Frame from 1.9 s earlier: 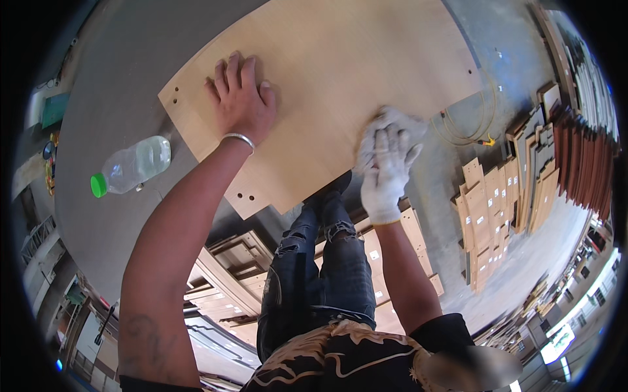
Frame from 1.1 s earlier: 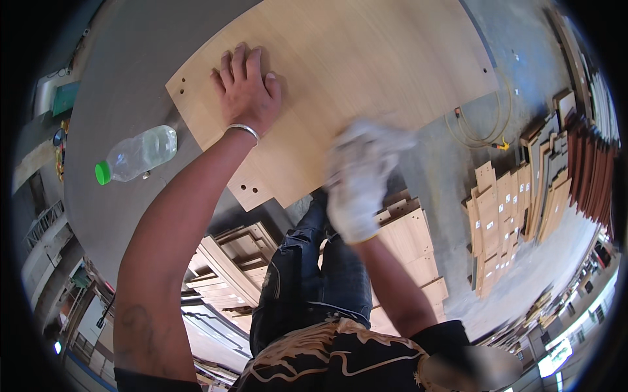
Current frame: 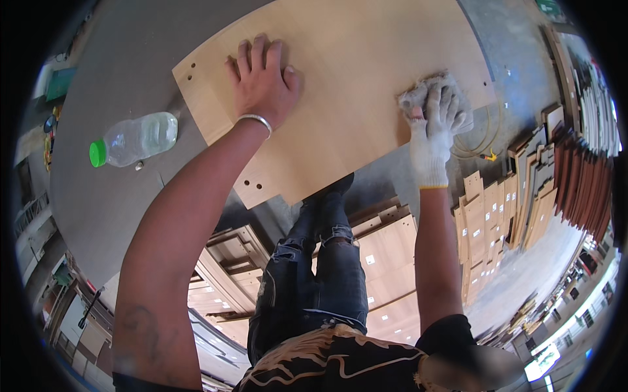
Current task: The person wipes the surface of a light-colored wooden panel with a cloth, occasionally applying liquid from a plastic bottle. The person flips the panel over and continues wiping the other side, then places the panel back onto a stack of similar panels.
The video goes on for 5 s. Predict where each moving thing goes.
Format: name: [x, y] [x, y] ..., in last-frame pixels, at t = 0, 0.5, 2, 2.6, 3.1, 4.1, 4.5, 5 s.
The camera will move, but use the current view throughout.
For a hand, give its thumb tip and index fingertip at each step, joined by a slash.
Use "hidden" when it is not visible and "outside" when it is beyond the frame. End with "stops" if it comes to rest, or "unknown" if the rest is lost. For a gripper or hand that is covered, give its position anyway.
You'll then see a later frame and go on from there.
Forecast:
grey wiping cloth: [433, 104] [443, 124] [379, 155] [390, 146] [363, 166] [333, 222] [349, 151] [347, 159]
smaller light wooden panel: [330, 76] [329, 74] [347, 71] [340, 70] [349, 70] [341, 69] [345, 69] [333, 71]
right hand: [414, 118]/[440, 88] [452, 137]/[451, 122] [375, 144]/[389, 132] [375, 144]/[388, 131] [370, 159]/[372, 145] [342, 218]/[342, 209] [321, 191]/[319, 165] [359, 168]/[354, 145]

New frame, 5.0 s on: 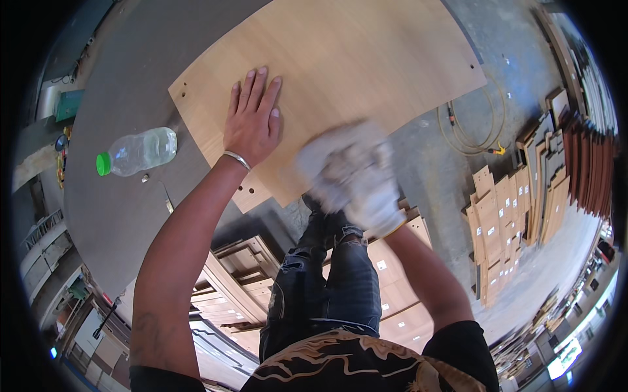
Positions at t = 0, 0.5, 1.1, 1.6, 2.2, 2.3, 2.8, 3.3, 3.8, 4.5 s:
grey wiping cloth: [341, 160] [356, 157] [292, 198] [295, 202] [376, 158] [435, 118] [435, 26] [221, 50] [323, 51] [271, 60]
smaller light wooden panel: [319, 73] [318, 76] [319, 78] [323, 67] [330, 70] [329, 76] [323, 73] [326, 83] [370, 83] [366, 88]
left hand: [269, 108]/[275, 77] [272, 109]/[279, 77] [273, 109]/[279, 76] [276, 115]/[282, 80] [271, 131]/[274, 98] [271, 134]/[272, 101] [417, 135]/[395, 97] [403, 120]/[394, 85] [446, 130]/[434, 101] [450, 129]/[438, 103]
right hand: [355, 168]/[348, 145] [366, 176]/[355, 159] [298, 226]/[280, 210] [305, 229]/[284, 214] [395, 181]/[372, 171] [446, 144]/[431, 132] [445, 49]/[425, 21] [227, 64]/[209, 57] [342, 75]/[317, 65] [277, 85]/[261, 77]

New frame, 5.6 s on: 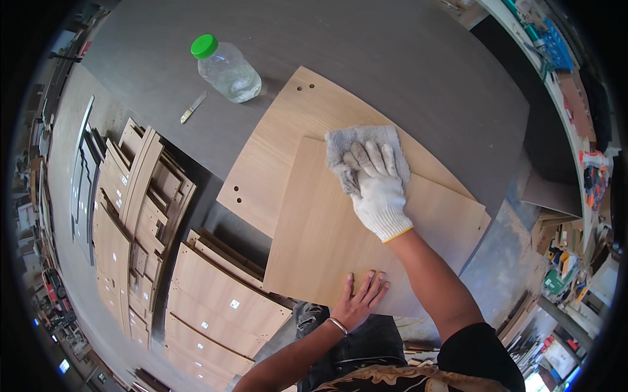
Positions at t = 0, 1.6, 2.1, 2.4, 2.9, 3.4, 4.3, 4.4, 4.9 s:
grey wiping cloth: [366, 157] [329, 148] [317, 144] [317, 150] [325, 141] [291, 277] [295, 275] [314, 287] [292, 279]
smaller light wooden panel: [371, 230] [369, 227] [367, 230] [366, 224] [379, 212] [385, 205] [381, 206] [379, 210] [379, 204]
left hand: [373, 300]/[386, 283] [371, 300]/[383, 284] [381, 294]/[395, 275] [385, 293]/[397, 274] [394, 285]/[405, 267] [401, 279]/[404, 263] [400, 275]/[401, 263] [400, 275]/[400, 263] [402, 282]/[404, 264]
right hand: [344, 174]/[344, 153] [310, 169]/[310, 149] [305, 167]/[300, 143] [316, 173]/[304, 150] [326, 168]/[324, 134] [308, 299]/[285, 287] [314, 299]/[293, 288] [329, 305]/[309, 294] [302, 302]/[286, 292]

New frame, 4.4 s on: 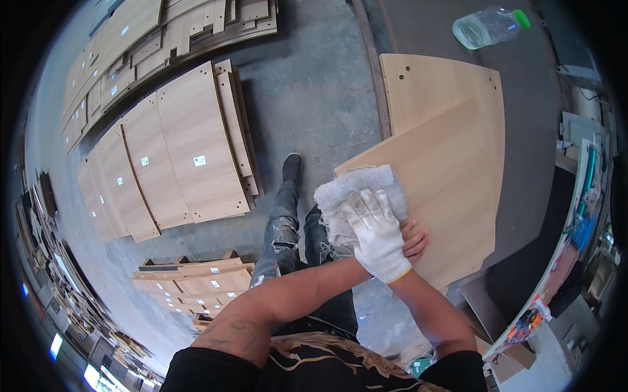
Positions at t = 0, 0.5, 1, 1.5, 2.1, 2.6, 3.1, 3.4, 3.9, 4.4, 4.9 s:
grey wiping cloth: [359, 203] [345, 178] [429, 129] [399, 324] [409, 318] [380, 244] [366, 207] [361, 193] [359, 178] [360, 181] [391, 268]
smaller light wooden panel: [432, 191] [433, 188] [421, 190] [433, 195] [424, 194] [423, 191] [429, 194] [427, 191] [426, 190] [421, 198] [434, 192]
left hand: [411, 253]/[424, 243] [404, 259]/[420, 246] [392, 256]/[416, 248] [403, 253]/[431, 247] [277, 148]/[292, 108] [323, 179]/[336, 146] [303, 134]/[348, 152] [302, 132]/[350, 150] [310, 139]/[336, 154] [313, 134]/[346, 150] [316, 125]/[340, 136]
right hand: [355, 232]/[349, 206] [335, 209]/[325, 185] [420, 148]/[422, 121] [407, 323]/[411, 318] [410, 325]/[412, 315] [355, 254]/[368, 234] [347, 230]/[349, 206] [343, 221]/[343, 196] [339, 207]/[339, 181] [340, 204]/[341, 179] [371, 281]/[378, 267]

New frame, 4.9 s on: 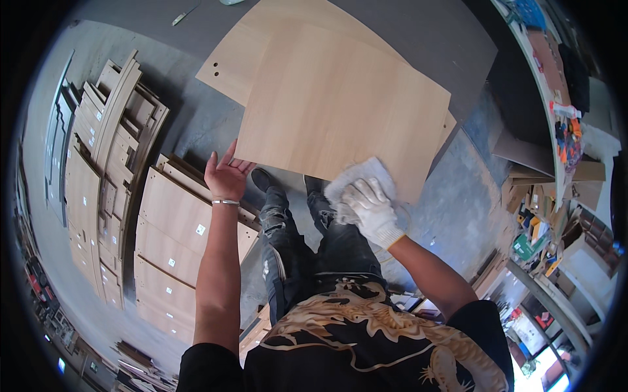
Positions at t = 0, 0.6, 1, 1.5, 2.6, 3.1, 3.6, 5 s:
grey wiping cloth: [360, 189] [405, 204] [377, 193] [397, 197] [413, 237] [368, 244] [348, 247] [418, 187]
smaller light wooden panel: [343, 103] [345, 113] [340, 112] [337, 110] [355, 111] [354, 123] [352, 130] [352, 115]
left hand: [213, 152]/[238, 140] [229, 153]/[233, 145] [221, 151]/[224, 145] [217, 150]/[221, 143] [273, 176]/[279, 146] [332, 206]/[349, 177] [334, 215]/[358, 195] [282, 153]/[298, 126]
right hand: [354, 212]/[348, 197] [391, 220]/[393, 201] [365, 213]/[364, 194] [382, 214]/[385, 198] [411, 235]/[407, 233] [382, 248]/[377, 240] [365, 254]/[358, 246] [391, 193]/[399, 182]

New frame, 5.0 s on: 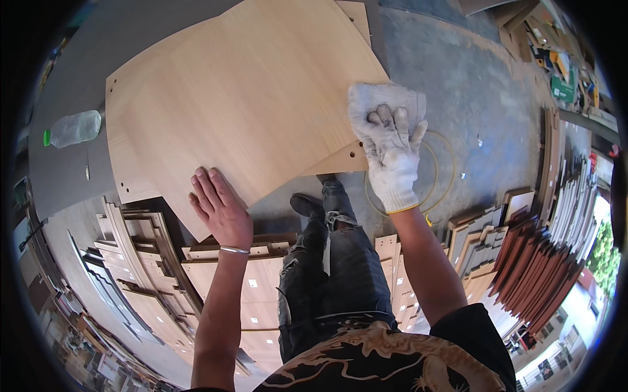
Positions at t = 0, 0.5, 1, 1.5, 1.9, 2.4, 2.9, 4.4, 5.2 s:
grey wiping cloth: [386, 116] [379, 125] [306, 160] [327, 149] [377, 115] [278, 175] [429, 142] [318, 249] [319, 298]
smaller light wooden panel: [255, 106] [250, 103] [256, 102] [256, 101] [250, 104] [255, 101] [249, 101] [234, 315] [253, 302]
left hand: [225, 198]/[208, 170] [227, 200]/[211, 170] [222, 201]/[208, 172] [222, 196]/[208, 171] [220, 203]/[208, 173] [228, 196]/[212, 172] [224, 203]/[208, 170] [280, 333]/[271, 328] [275, 316]/[273, 315]
right hand: [360, 148]/[357, 129] [350, 151]/[348, 131] [307, 200]/[290, 181] [331, 189]/[313, 167] [380, 145]/[364, 125] [290, 206]/[266, 193] [427, 134]/[429, 127] [325, 257]/[319, 246] [318, 301]/[317, 293]

